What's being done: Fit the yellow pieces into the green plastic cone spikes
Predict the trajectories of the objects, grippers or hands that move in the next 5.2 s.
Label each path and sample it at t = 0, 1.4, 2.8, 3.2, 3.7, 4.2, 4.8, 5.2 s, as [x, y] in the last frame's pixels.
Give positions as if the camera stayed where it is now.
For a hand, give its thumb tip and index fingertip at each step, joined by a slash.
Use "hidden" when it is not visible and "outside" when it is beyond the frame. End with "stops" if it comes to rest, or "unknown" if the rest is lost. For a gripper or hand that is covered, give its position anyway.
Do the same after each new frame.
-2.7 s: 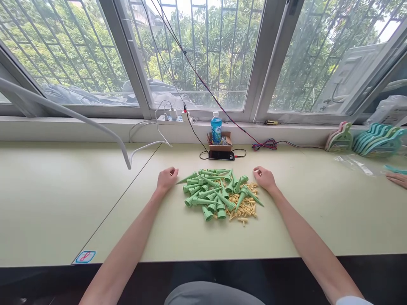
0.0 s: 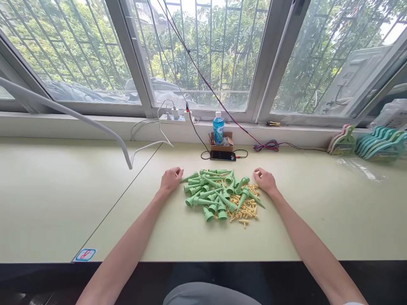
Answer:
green plastic cone spike: hidden hidden hidden hidden [235, 187] [228, 189] [222, 183] [218, 180]
left hand: [183, 170]/[182, 177] [250, 214]/[250, 194] [247, 200]/[245, 201] [246, 198]/[244, 198] [235, 205]/[232, 208] [221, 193]/[221, 199] [223, 188]/[223, 184] [222, 185]/[221, 185]
right hand: [255, 173]/[253, 173] [246, 170]/[235, 172] [239, 177]/[236, 175] [239, 175]/[239, 178] [240, 175]/[237, 175] [235, 183]/[233, 183] [234, 182]/[230, 183] [223, 198]/[227, 202]

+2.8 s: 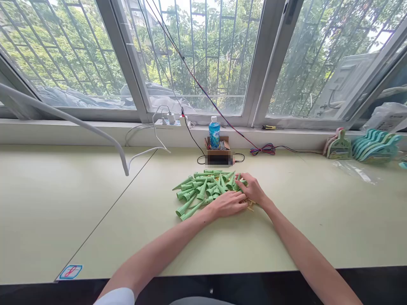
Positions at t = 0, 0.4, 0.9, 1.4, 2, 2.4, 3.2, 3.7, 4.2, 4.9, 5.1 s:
green plastic cone spike: hidden hidden [233, 192] [226, 194] [220, 188] [215, 185] [217, 186] [213, 184] [214, 184] [213, 183] [210, 184]
left hand: [245, 204]/[244, 205] [244, 202]/[242, 202] [234, 210]/[230, 213] [219, 198]/[219, 205] [221, 193]/[221, 189] [219, 190]/[219, 189] [221, 191]/[221, 193] [218, 186]/[215, 188] [218, 188]/[217, 189] [216, 191]/[215, 191] [213, 191]/[213, 190]
right hand: [237, 181]/[234, 179] [237, 179]/[237, 183] [237, 180]/[234, 180] [233, 188]/[231, 187] [232, 186]/[227, 188] [222, 203]/[226, 207] [223, 201]/[227, 205] [224, 202]/[228, 206] [225, 199]/[226, 204] [225, 196]/[224, 201] [220, 203]/[220, 207]

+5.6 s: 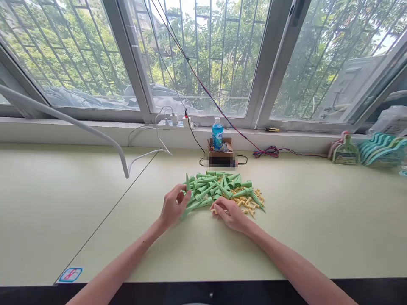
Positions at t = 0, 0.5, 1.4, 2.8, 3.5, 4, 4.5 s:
green plastic cone spike: [188, 185] [202, 184] [207, 179] [211, 190] stops
small yellow plastic piece: [214, 209] [221, 203] hidden hidden hidden hidden hidden
left hand: [190, 192]/[189, 194] [204, 189]/[203, 190] [211, 183]/[210, 185] [215, 194]/[214, 198] stops
right hand: [215, 206]/[213, 211] [222, 199]/[222, 204] [221, 203]/[222, 208] [216, 163]/[216, 168] [211, 162]/[210, 165] [204, 165]/[204, 168] [207, 164]/[207, 167]

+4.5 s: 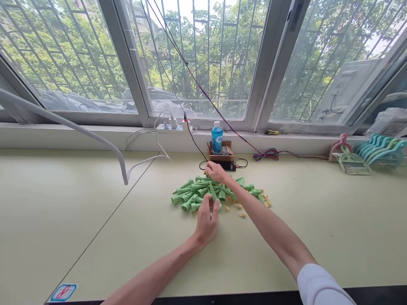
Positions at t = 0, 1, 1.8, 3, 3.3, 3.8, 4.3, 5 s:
left hand: [218, 201]/[216, 205] [217, 195]/[219, 198] [219, 196]/[223, 192] [224, 204]/[226, 193] [223, 203]/[223, 191] [222, 203]/[223, 194] [220, 201]/[223, 198] [218, 195]/[219, 195]
right hand: [207, 168]/[207, 171] [230, 201]/[223, 199] [231, 199]/[225, 203] [228, 198]/[227, 205] [226, 199]/[225, 205] [224, 203]/[224, 208] [227, 197]/[227, 207] [228, 198]/[227, 206]

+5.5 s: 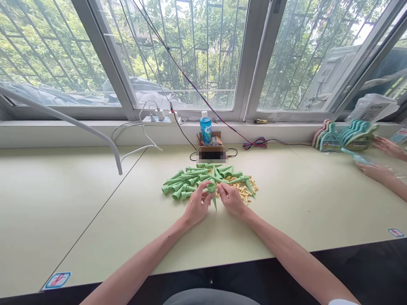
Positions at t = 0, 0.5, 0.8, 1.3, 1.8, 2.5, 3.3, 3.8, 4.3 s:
left hand: [214, 194]/[213, 185] [204, 183]/[209, 204] [210, 187]/[212, 199] [214, 192]/[215, 189] [212, 186]/[209, 203] [214, 192]/[212, 185] [209, 186]/[216, 199] [216, 196]/[219, 186] [213, 192]/[214, 183]

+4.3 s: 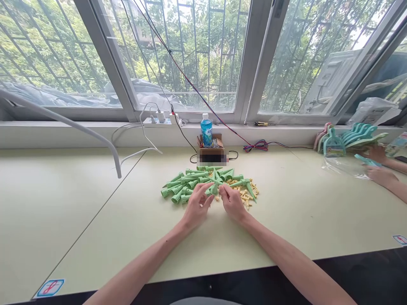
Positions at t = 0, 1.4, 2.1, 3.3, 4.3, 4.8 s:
left hand: [214, 195]/[214, 186] [206, 187]/[213, 210] [217, 199]/[219, 196] [217, 198]/[215, 197] [213, 192]/[214, 201] [217, 199]/[219, 193]

